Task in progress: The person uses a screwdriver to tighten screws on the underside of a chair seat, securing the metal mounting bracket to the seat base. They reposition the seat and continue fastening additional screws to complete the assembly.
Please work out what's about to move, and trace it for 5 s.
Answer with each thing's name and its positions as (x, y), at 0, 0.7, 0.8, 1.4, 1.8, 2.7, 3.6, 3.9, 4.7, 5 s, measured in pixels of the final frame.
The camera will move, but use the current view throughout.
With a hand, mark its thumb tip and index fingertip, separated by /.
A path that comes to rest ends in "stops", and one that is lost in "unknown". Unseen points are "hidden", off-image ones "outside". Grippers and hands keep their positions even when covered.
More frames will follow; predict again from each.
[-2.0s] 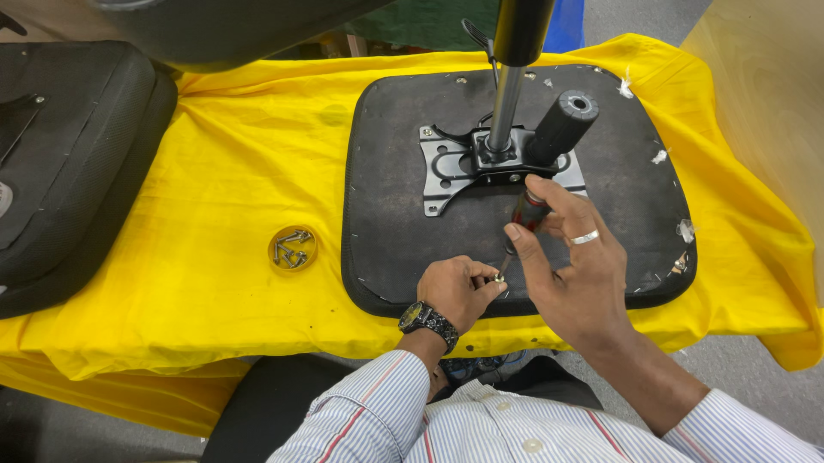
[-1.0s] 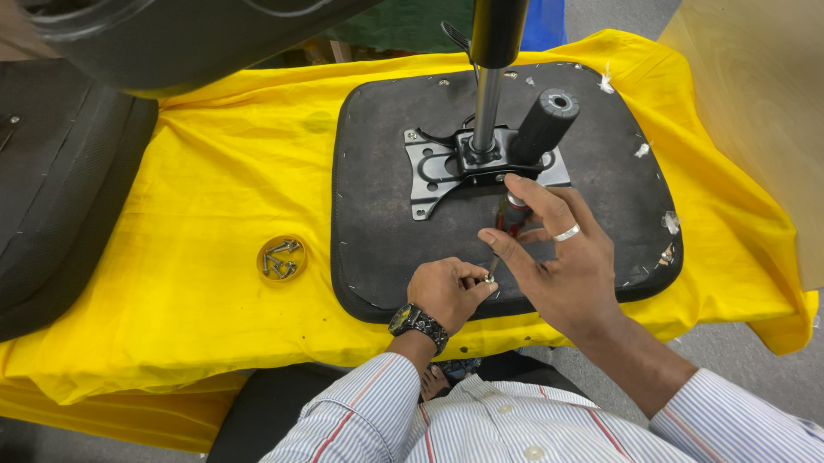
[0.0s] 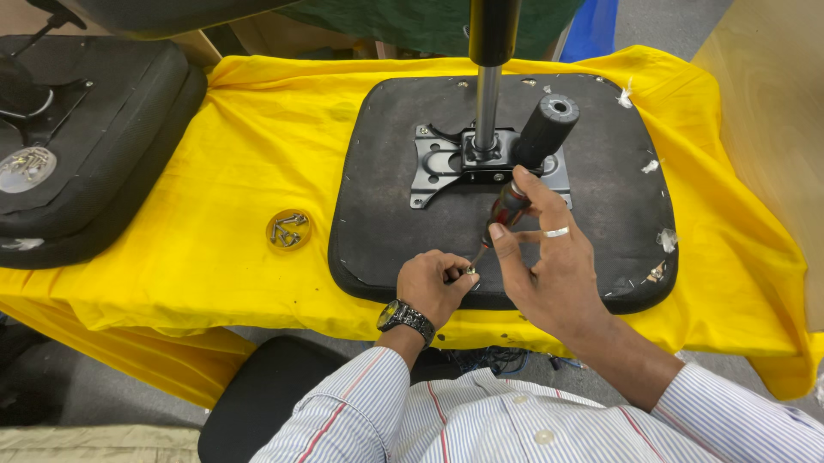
right hand: (495, 231)/(520, 173) (491, 222)/(509, 166) (489, 224)/(508, 171) (492, 220)/(505, 166) (492, 225)/(512, 171) (494, 218)/(518, 159) (488, 229)/(505, 178) stops

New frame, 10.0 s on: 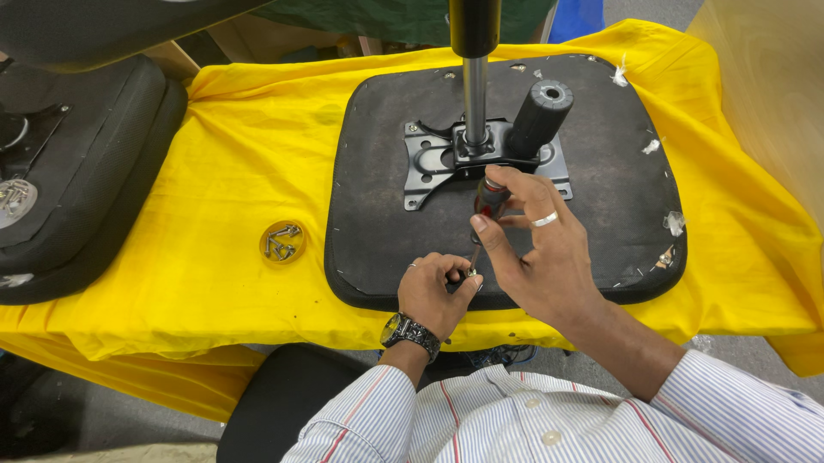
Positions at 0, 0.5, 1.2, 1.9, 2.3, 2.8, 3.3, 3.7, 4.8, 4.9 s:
red and black screwdriver: (489, 202) (493, 204) (489, 208) (497, 204) (494, 203) (478, 208) (474, 215) (462, 218) (459, 209) (457, 210)
left hand: (480, 281)/(467, 271) (479, 281)/(467, 272) (481, 281)/(466, 273) (480, 281)/(465, 271) (482, 281)/(467, 272) (476, 284)/(464, 275) (472, 290)/(464, 273) (468, 293)/(464, 271) (465, 287)/(458, 276) (465, 285)/(458, 276)
right hand: (481, 223)/(496, 175) (484, 219)/(495, 175) (482, 226)/(494, 178) (490, 227)/(505, 175) (483, 222)/(497, 169) (469, 227)/(481, 176) (462, 229)/(482, 185) (455, 229)/(469, 189) (450, 223)/(471, 177) (448, 224)/(465, 178)

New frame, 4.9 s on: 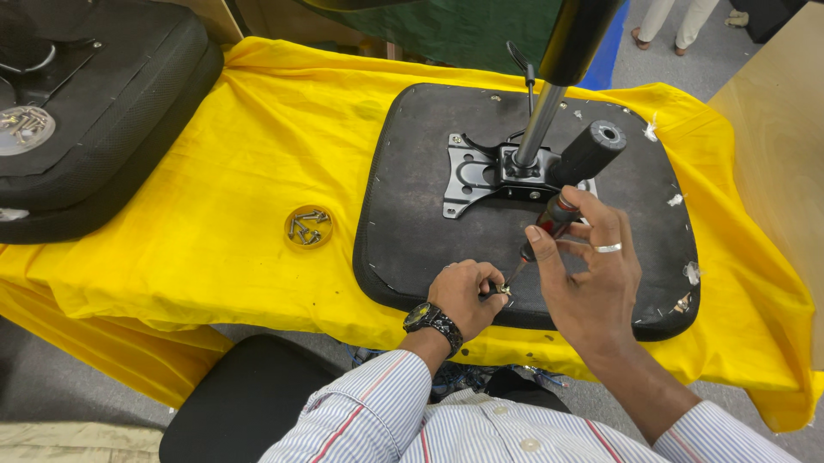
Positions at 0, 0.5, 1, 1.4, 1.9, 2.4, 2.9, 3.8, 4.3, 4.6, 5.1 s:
right hand: (534, 235)/(567, 193) (539, 235)/(566, 188) (536, 242)/(573, 199) (542, 248)/(577, 205) (546, 242)/(574, 194) (533, 247)/(573, 200) (548, 242)/(590, 199) (549, 240)/(591, 197) (540, 237)/(578, 198) (545, 234)/(581, 189) (534, 235)/(568, 187)

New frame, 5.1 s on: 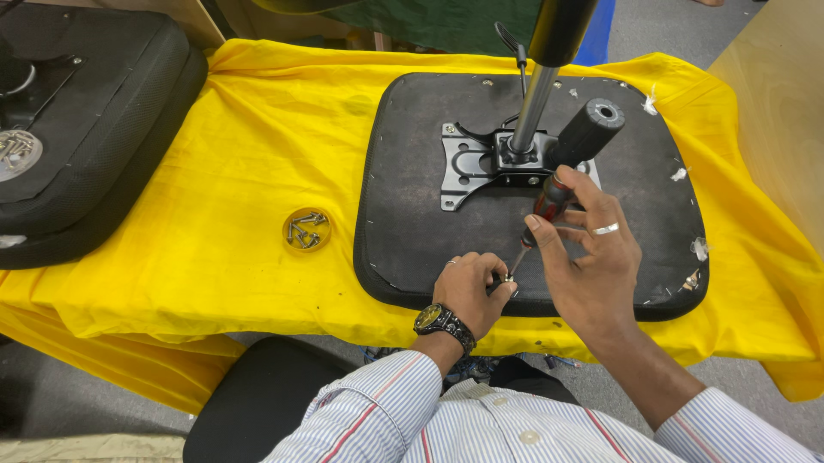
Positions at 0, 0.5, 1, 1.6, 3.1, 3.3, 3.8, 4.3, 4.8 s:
red and black screwdriver: (547, 206) (541, 202) (542, 198) (549, 203) (566, 203) stops
right hand: (531, 224)/(561, 171) (526, 217)/(552, 166) (524, 213)/(551, 165) (538, 215)/(565, 170) (551, 217)/(588, 171) (552, 219)/(593, 174) (555, 218)/(592, 167) (550, 229)/(583, 179) (558, 223)/(591, 180)

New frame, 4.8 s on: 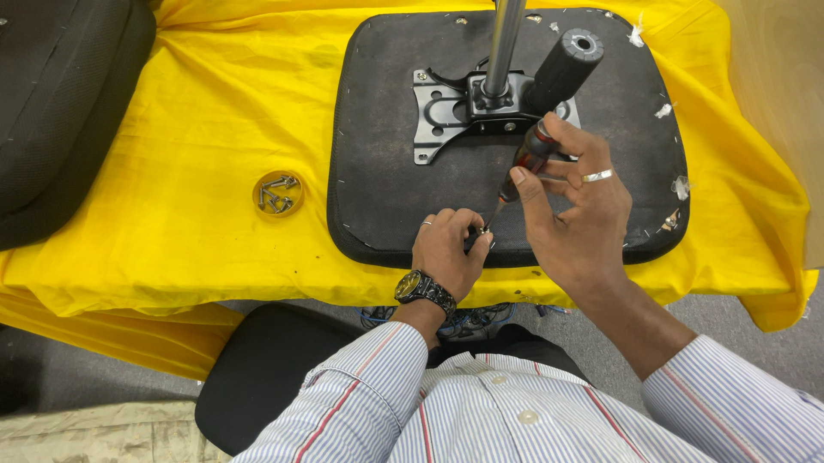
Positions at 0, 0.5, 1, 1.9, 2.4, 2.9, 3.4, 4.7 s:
red and black screwdriver: (529, 154) (531, 151) (516, 154) (525, 149) (531, 149) (540, 163) (554, 167) (538, 160)
right hand: (518, 173)/(549, 123) (522, 172)/(552, 117) (505, 177)/(528, 124) (509, 168)/(539, 115) (516, 174)/(539, 117) (524, 187)/(547, 128) (549, 186)/(562, 130) (524, 191)/(542, 127)

